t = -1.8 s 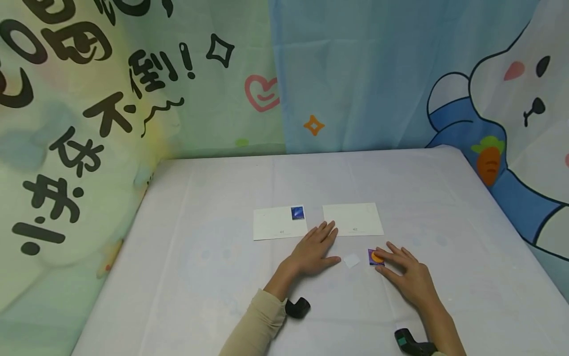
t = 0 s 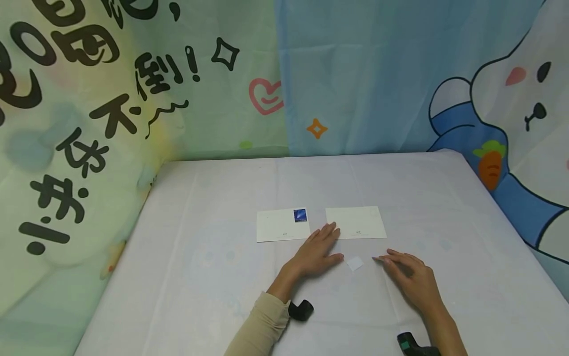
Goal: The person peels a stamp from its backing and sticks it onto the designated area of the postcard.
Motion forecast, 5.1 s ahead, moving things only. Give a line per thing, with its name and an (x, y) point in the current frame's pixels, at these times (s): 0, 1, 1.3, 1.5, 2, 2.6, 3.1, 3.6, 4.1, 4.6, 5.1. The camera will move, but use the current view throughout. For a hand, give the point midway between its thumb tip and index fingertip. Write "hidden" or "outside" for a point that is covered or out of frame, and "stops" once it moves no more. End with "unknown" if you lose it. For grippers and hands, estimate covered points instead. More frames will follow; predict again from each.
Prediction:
purple and orange stamp: (379, 259) (353, 234) (344, 225) (340, 223) (338, 223) (339, 224) (339, 223) (335, 223) stops
white stamp backing paper: hidden (353, 234) (344, 225) (340, 223) (338, 223) (339, 224) (339, 223) (335, 224) stops
left hand: (350, 239) (356, 235) (347, 227) (342, 225) (340, 225) (341, 226) stops
right hand: (392, 255) (368, 227) (360, 218) (356, 216) (354, 218) (355, 219) (354, 219) (344, 223) stops

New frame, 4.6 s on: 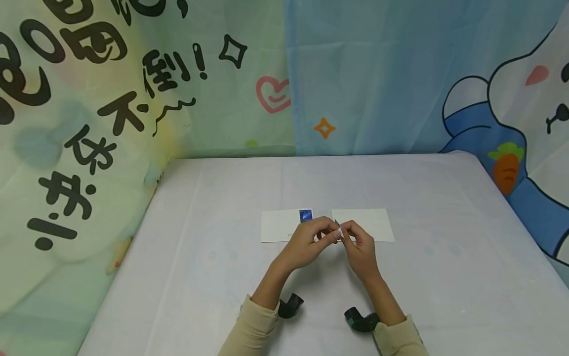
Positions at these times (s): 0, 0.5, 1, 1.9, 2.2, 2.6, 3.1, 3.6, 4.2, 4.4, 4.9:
purple and orange stamp: (338, 225) (338, 225) (335, 227) (334, 229) (334, 229) (334, 230) (335, 230) (335, 230) (333, 226) (332, 225) (326, 224)
left hand: (349, 233) (349, 233) (346, 230) (344, 231) (345, 231) (345, 232) (345, 232) (345, 233) (344, 233) (343, 232) (337, 230)

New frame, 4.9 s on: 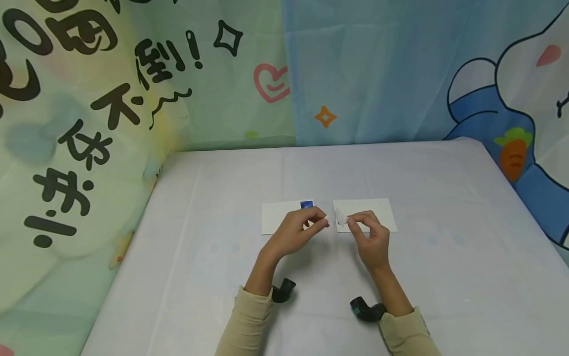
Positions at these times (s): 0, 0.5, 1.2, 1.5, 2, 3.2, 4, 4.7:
white stamp backing paper: (340, 217) (347, 213) (356, 229) (349, 244) (340, 254) stops
left hand: (338, 222) (333, 220) (328, 216) (329, 217) (330, 217) (332, 221) (339, 225) (334, 220)
right hand: (358, 218) (366, 214) (373, 222) (362, 237) (352, 246) (352, 228) (353, 219) (349, 225)

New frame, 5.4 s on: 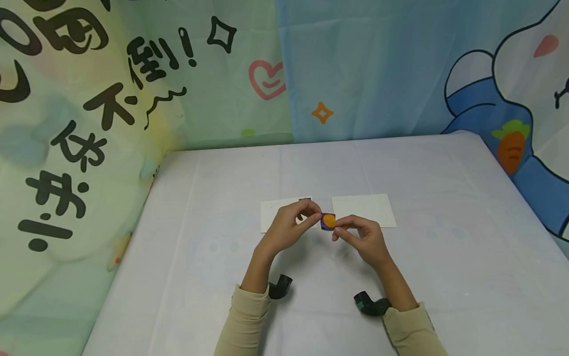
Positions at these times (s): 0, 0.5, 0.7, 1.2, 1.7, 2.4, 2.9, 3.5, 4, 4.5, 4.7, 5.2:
purple and orange stamp: (328, 222) (330, 222) (332, 220) (350, 206) (379, 200) (382, 206) stops
left hand: (331, 214) (332, 216) (334, 215) (352, 203) (380, 197) stops
right hand: (345, 227) (347, 225) (349, 224) (367, 209) (396, 202) (401, 209) stops

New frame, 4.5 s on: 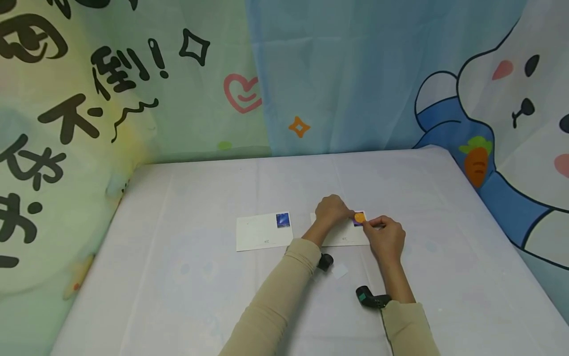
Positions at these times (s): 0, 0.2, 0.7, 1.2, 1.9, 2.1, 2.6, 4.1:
left hand: (358, 214) (358, 214) (358, 214) (357, 213) (356, 212) (355, 212) (356, 212) (333, 213)

